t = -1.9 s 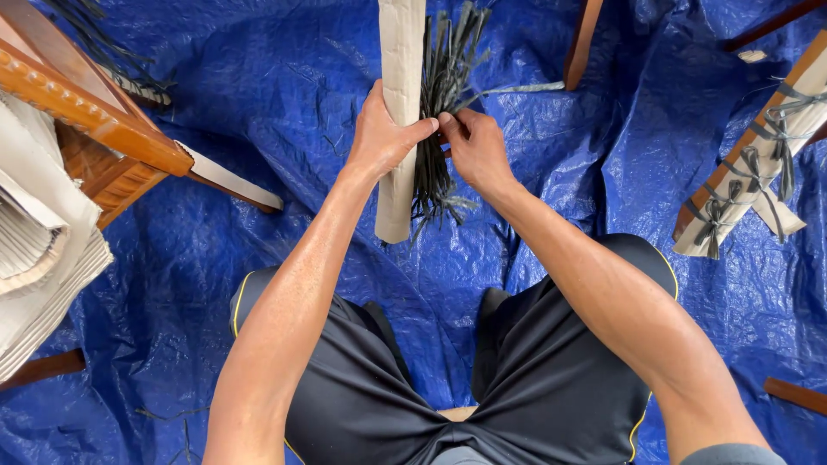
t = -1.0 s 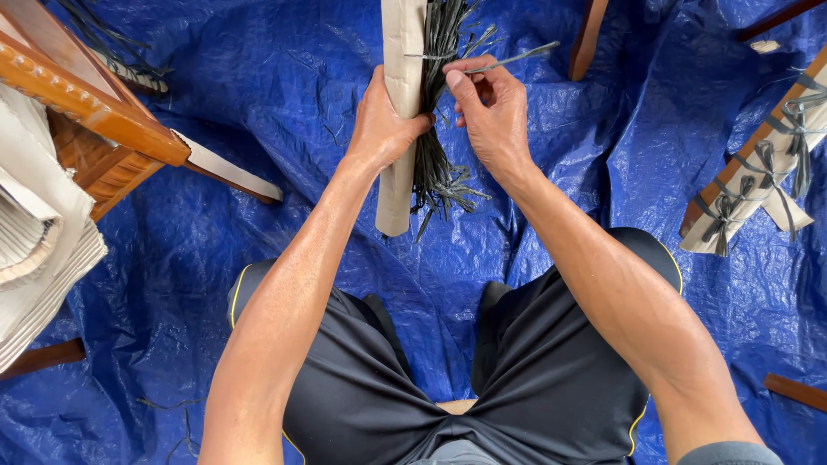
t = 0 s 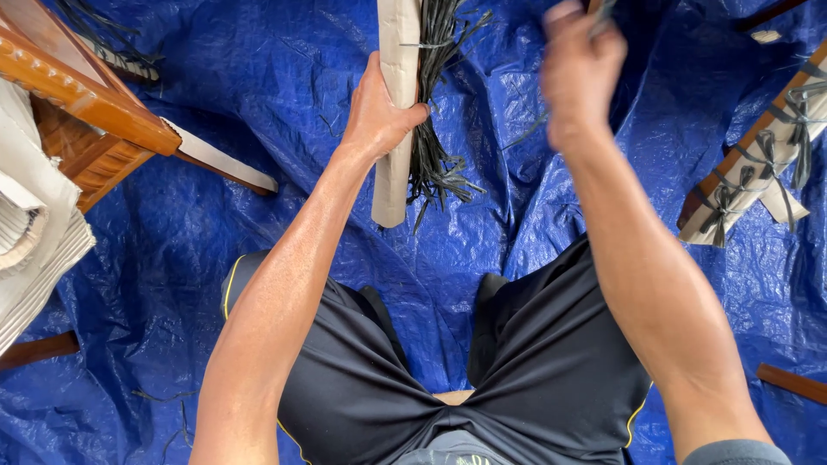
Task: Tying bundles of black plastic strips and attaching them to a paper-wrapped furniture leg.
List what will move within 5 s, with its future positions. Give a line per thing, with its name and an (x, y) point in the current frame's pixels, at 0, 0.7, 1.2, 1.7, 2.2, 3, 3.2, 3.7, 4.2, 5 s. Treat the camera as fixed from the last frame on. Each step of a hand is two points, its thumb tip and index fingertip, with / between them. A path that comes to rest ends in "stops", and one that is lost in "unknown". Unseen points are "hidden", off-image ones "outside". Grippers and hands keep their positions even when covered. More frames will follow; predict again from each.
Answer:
bundle of black plastic strips: (428, 111) (449, 157) (431, 213) stops
black plastic tie strip: (569, 78) (468, 151) (462, 72) (442, 15) (437, 24) (428, 25) (429, 23) outside (406, 1) outside
left hand: (425, 109)/(398, 62) (435, 95)/(389, 50) (431, 55)/(386, 25) (417, 37)/(388, 26) (428, 16)/outside outside/(398, 7) outside outside outside (392, 1)/outside
right hand: (599, 2)/(581, 28) (439, 153)/(450, 158) (457, 75)/(462, 89) (448, 1)/(446, 14) (426, 1)/(419, 1) outside/(402, 3) outside/(402, 5) outside outside outside

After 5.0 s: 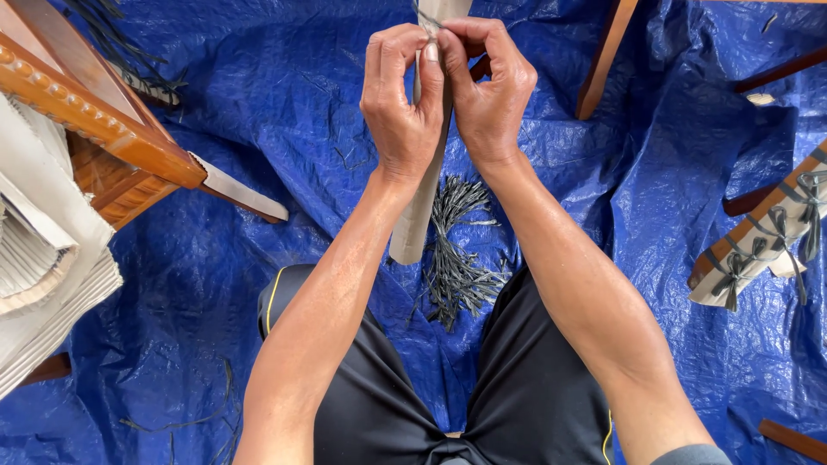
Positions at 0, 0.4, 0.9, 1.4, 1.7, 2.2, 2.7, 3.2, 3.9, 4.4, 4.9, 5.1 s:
black plastic tie strip: (432, 26) (445, 29) (441, 28) (449, 51) (461, 51) (437, 30) (434, 25) (432, 28) (473, 14) (457, 19) (442, 32) (453, 35)
left hand: (432, 46)/(426, 42) (438, 38)/(433, 29) (427, 40)/(425, 15) (437, 27)/(422, 47) (450, 29)/(454, 45) (389, 14)/(392, 14) (357, 7)/(360, 15) outside/(366, 9) (458, 34)/(462, 13) (454, 31)/(451, 21) (421, 5)/(421, 9) (447, 22)/(449, 2)
right hand: (442, 35)/(448, 27) (435, 43)/(437, 29) (450, 23)/(448, 41) (443, 54)/(458, 41) (453, 46)/(463, 43) (468, 37)/(480, 44) (476, 36)/(484, 55) (462, 44)/(468, 54) (471, 23)/(477, 31) (477, 23)/(481, 11) (463, 29)/(461, 31) (455, 25)/(461, 19)

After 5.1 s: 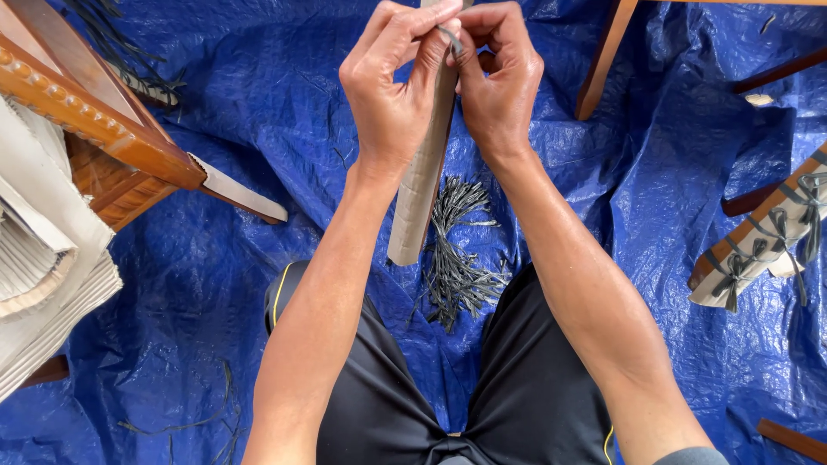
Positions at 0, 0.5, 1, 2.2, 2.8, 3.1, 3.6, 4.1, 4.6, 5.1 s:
left hand: (446, 22)/(447, 3) (454, 32)/(455, 3) (440, 42)/(444, 24) (438, 31)/(436, 16) (441, 43)/(432, 31) (438, 43)/(428, 36) (438, 46)/(426, 43) (415, 43)/(406, 39) (419, 35)/(408, 42) (416, 46)/(406, 37)
right hand: (453, 26)/(460, 20) (455, 38)/(448, 24) (465, 24)/(472, 24) (451, 42)/(455, 35) (451, 38)/(453, 36) (449, 44)/(448, 43) (443, 27)/(448, 27) (481, 8)/(481, 28) (484, 14)/(484, 26) (472, 129)/(472, 131)

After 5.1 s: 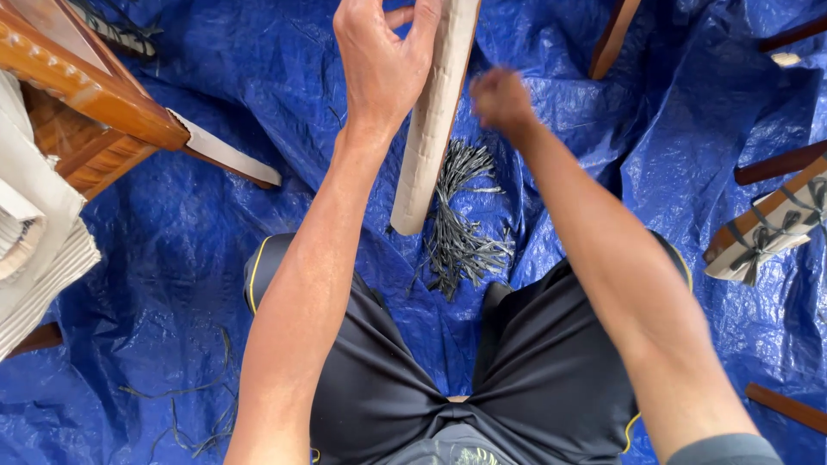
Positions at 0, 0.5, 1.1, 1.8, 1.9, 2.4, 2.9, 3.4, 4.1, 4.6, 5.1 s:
bundle of black plastic strips: (450, 216) (454, 211) (537, 160) (543, 183) (539, 184) (533, 186) (530, 186) (512, 185) (461, 247) stops
black plastic tie strip with frayed end: hidden hidden hidden hidden hidden (465, 85) (461, 90) (440, 80) (436, 85) (516, 82) (409, 23)
left hand: outside outside (439, 41)/(440, 35) (501, 100)/(478, 95) (495, 92)/(480, 88) (485, 83)/(478, 82) (463, 65)/(457, 66) (411, 28)/(408, 34) (407, 24)/(403, 30) (421, 25)/(414, 17) (412, 31)/(438, 45)
right hand: (484, 90)/(484, 92) (429, 205)/(441, 202) (520, 143)/(523, 126) (492, 167)/(499, 129) (491, 168)/(497, 130) (491, 162)/(502, 124) (492, 165)/(512, 139) (485, 168)/(508, 146) (491, 144)/(493, 124) (505, 51)/(486, 67) (455, 62)/(445, 44)

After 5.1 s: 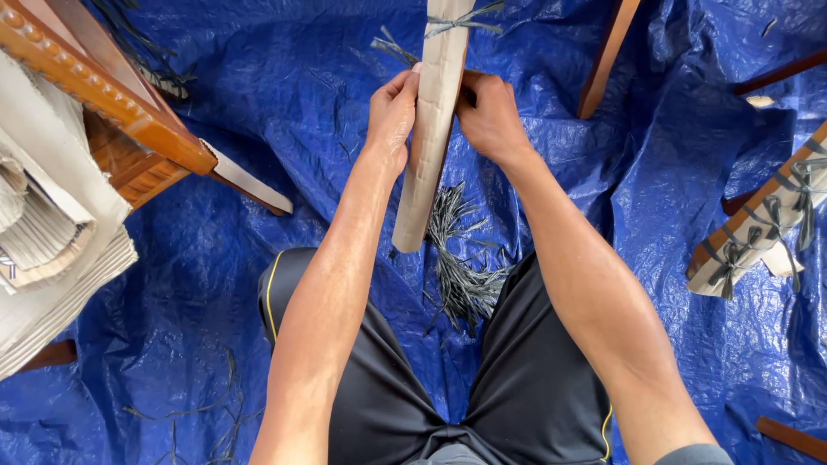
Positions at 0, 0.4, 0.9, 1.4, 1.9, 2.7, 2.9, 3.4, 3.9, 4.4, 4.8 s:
black plastic tie strip with frayed end: (416, 62) (429, 46) (473, 52) (473, 80) (462, 65) (463, 60) (455, 59) (456, 70) (471, 83) (454, 62) (452, 61)
left hand: (418, 68)/(441, 80) (403, 40)/(412, 37) (420, 53)/(426, 49) (459, 88)/(458, 75) (489, 90)/(488, 78) (450, 68)/(452, 47) (441, 50)/(438, 44) (448, 68)/(444, 61) (457, 58)/(453, 85) (422, 50)/(435, 57) (390, 35)/(407, 43)
right hand: (455, 94)/(447, 80) (499, 63)/(494, 58) (494, 64)/(485, 54) (479, 57)/(471, 47) (461, 81)/(461, 61) (475, 56)/(462, 55) (486, 47)/(469, 51) (462, 68)/(467, 59) (470, 86)/(469, 69) (481, 65)/(490, 71) (492, 65)/(499, 77)

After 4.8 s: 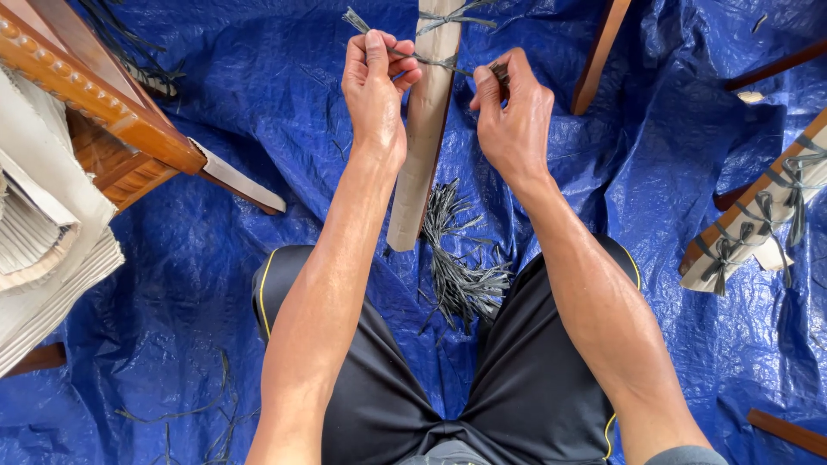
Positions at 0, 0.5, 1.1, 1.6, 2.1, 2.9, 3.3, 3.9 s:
black plastic tie strip with frayed end: (438, 62) (440, 60) (444, 57) (442, 59) (452, 49) (459, 46) (453, 50) (445, 57)
left hand: (373, 35)/(391, 43) (368, 36)/(388, 43) (374, 36)/(392, 44) (378, 37)/(395, 46) (424, 54)/(426, 61) (452, 71)/(452, 31) (433, 60)/(436, 44) (438, 63)/(436, 52)
right hand: (479, 66)/(486, 78) (454, 86)/(454, 68) (447, 103)/(460, 81) (463, 60)/(456, 56) (460, 42)/(462, 42) (453, 56)/(452, 51) (463, 45)/(462, 40) (452, 46)/(461, 46)

